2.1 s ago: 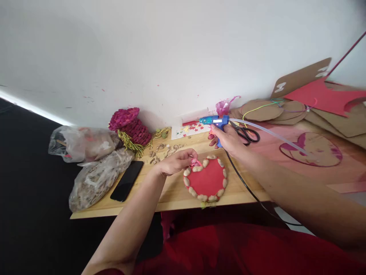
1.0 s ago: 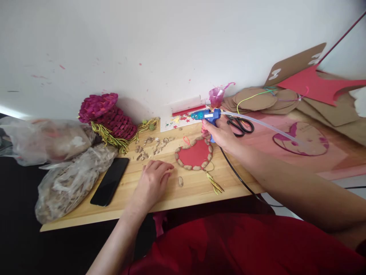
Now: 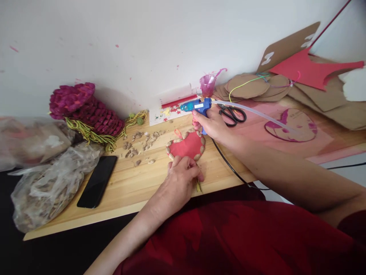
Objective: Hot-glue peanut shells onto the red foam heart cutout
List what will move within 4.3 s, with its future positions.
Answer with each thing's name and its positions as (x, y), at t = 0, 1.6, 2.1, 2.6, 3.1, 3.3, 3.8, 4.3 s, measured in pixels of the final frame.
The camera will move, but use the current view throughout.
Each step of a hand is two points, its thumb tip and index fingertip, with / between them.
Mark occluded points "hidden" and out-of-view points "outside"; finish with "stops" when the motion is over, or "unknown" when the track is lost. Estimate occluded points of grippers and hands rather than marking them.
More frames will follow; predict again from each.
peanut shell half: hidden (173, 178) (162, 165) (174, 145) (174, 145) (174, 145) hidden hidden
left hand: (193, 174)/(202, 180) (167, 176)/(175, 175) (157, 165)/(160, 165) (170, 145)/(172, 145) (165, 136)/(164, 145) (169, 132)/(157, 149) (205, 162)/(194, 156) (204, 162)/(191, 158)

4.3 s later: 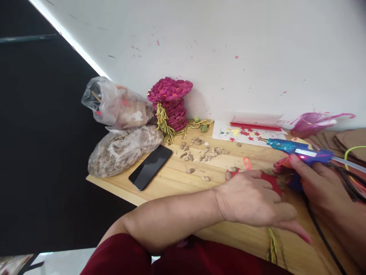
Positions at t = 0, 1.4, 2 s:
left hand: (310, 240)/(272, 211) (243, 178)/(241, 180) (242, 177)/(239, 181)

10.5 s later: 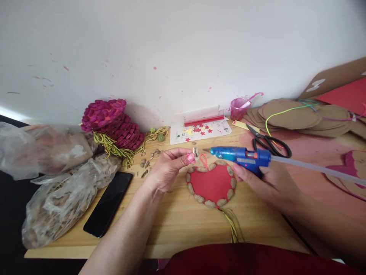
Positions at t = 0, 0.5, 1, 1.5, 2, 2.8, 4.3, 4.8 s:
blue hot glue gun: (245, 158) (241, 151) (238, 151) (237, 150) (238, 151) (237, 151) hidden (239, 148)
peanut shell half: (196, 153) (206, 175) (205, 175) (205, 175) (205, 175) (206, 175) hidden hidden
left hand: (197, 158)/(194, 155) (202, 176)/(205, 176) (202, 176)/(203, 177) (202, 175)/(203, 176) (203, 175)/(203, 176) (202, 175)/(209, 176) (207, 180)/(204, 182) (206, 180)/(204, 181)

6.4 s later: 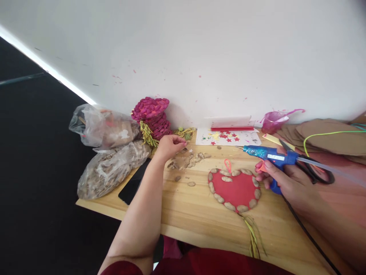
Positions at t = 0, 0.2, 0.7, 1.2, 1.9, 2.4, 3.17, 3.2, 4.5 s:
blue hot glue gun: (274, 157) (274, 157) (273, 156) (273, 156) (273, 157) (273, 156) (273, 157) (273, 157) (287, 152)
peanut shell half: hidden hidden hidden hidden hidden (201, 162) (203, 165) (203, 162) (209, 141)
left hand: (185, 144)/(185, 143) (197, 161)/(198, 161) (212, 170)/(219, 174) (218, 177)/(231, 183) (192, 159)/(194, 161) (199, 162)/(199, 163) (198, 163)/(201, 164) (199, 161)/(201, 162) (211, 145)/(207, 144)
right hand: (262, 161)/(260, 168) (261, 161)/(259, 168) (261, 160)/(258, 167) (262, 161)/(258, 168) (262, 161)/(259, 168) (261, 161)/(258, 169) (261, 161)/(259, 170) (261, 161)/(259, 170) (275, 153)/(275, 162)

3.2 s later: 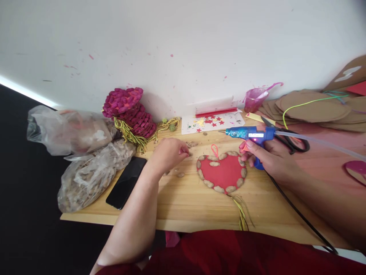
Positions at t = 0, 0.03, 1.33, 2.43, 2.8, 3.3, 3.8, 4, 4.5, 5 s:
blue hot glue gun: (254, 135) (255, 135) (267, 128) (265, 129) (275, 122) (222, 111) (251, 108) (267, 109) (261, 127) (258, 141)
peanut shell half: (190, 154) (189, 152) (191, 129) (187, 125) (187, 126) (195, 131) (192, 128) (190, 126) (200, 132) (204, 138)
left hand: (185, 153)/(188, 154) (185, 152)/(188, 152) (193, 133)/(189, 133) (187, 126)/(186, 127) (187, 126)/(186, 127) (193, 131)/(195, 131) (190, 128)/(191, 128) (189, 128)/(189, 128) (199, 135)/(197, 140) (204, 139)/(202, 145)
right hand: (244, 141)/(243, 150) (244, 141)/(243, 150) (256, 131)/(256, 140) (255, 134)/(253, 142) (263, 124)/(255, 132) (217, 114)/(204, 120) (242, 111)/(242, 113) (252, 113)/(251, 113) (248, 135)/(249, 151) (247, 150)/(252, 165)

